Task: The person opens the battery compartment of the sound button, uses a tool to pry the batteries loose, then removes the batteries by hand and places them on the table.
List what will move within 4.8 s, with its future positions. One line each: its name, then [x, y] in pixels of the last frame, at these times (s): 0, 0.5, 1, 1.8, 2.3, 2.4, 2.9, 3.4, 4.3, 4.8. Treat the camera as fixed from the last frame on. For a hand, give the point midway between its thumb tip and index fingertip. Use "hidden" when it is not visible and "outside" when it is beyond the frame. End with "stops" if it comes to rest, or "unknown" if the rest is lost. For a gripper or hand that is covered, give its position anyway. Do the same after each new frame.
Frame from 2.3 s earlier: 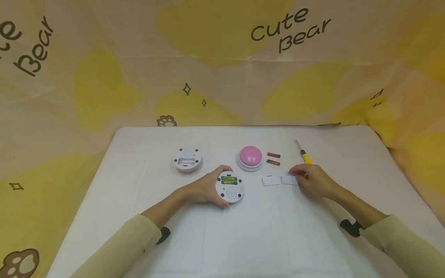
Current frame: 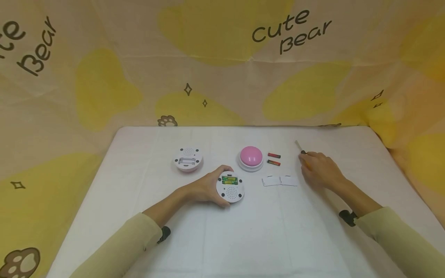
yellow-handled screwdriver: [305, 156] [305, 156] [299, 154] [281, 165] [267, 175] [265, 176] [259, 179] stops
right hand: [299, 161] [299, 162] [295, 157] [277, 169] [264, 179] [263, 180] [258, 183] stops

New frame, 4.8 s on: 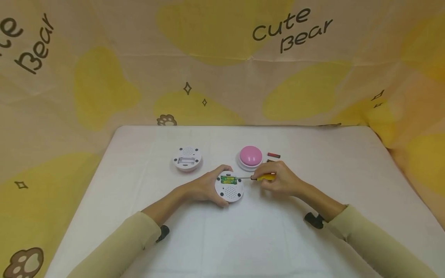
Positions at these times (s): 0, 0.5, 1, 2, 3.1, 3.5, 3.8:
green battery: [229, 182] [229, 182] [229, 182] [229, 182] [227, 187] [226, 191] [227, 192]
green battery: [229, 178] [229, 178] [229, 178] [229, 178] [223, 186] [221, 191] [223, 193]

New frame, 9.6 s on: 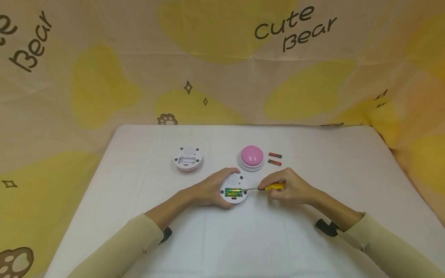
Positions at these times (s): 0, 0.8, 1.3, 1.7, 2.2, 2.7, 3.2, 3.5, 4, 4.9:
yellow-handled screwdriver: [264, 188] [265, 187] [266, 187] [280, 174] [300, 156] [313, 154] [312, 158] [312, 159] [313, 160] [314, 162]
right hand: [262, 191] [263, 190] [265, 190] [275, 177] [296, 158] [309, 156] [308, 162] [308, 162] [308, 162] [249, 182]

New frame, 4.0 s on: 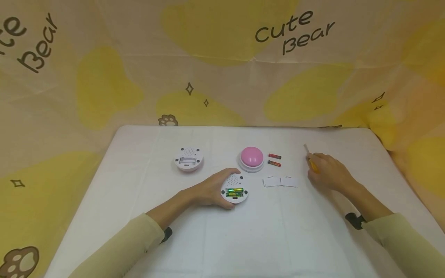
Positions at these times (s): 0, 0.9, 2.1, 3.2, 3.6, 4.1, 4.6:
green battery: [235, 190] [235, 190] [233, 190] [234, 190] [242, 185] [268, 166] [285, 154]
right hand: [307, 163] [249, 182] [233, 193] [236, 194] [242, 191] [268, 170] [284, 157]

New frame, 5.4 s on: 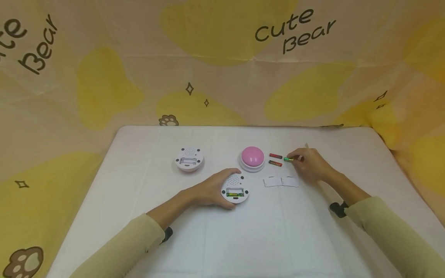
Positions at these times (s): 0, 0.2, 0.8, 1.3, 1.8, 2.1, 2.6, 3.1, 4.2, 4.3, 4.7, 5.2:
green battery: [235, 195] [235, 195] [235, 195] [235, 195] [235, 195] [235, 195] [233, 196] [234, 195] [234, 193] [236, 190] [256, 176] [275, 164]
right hand: [288, 160] [288, 161] [281, 157] [254, 176] [233, 192] [230, 197] [229, 198] [227, 198] [229, 195] [232, 193] [251, 179] [276, 166]

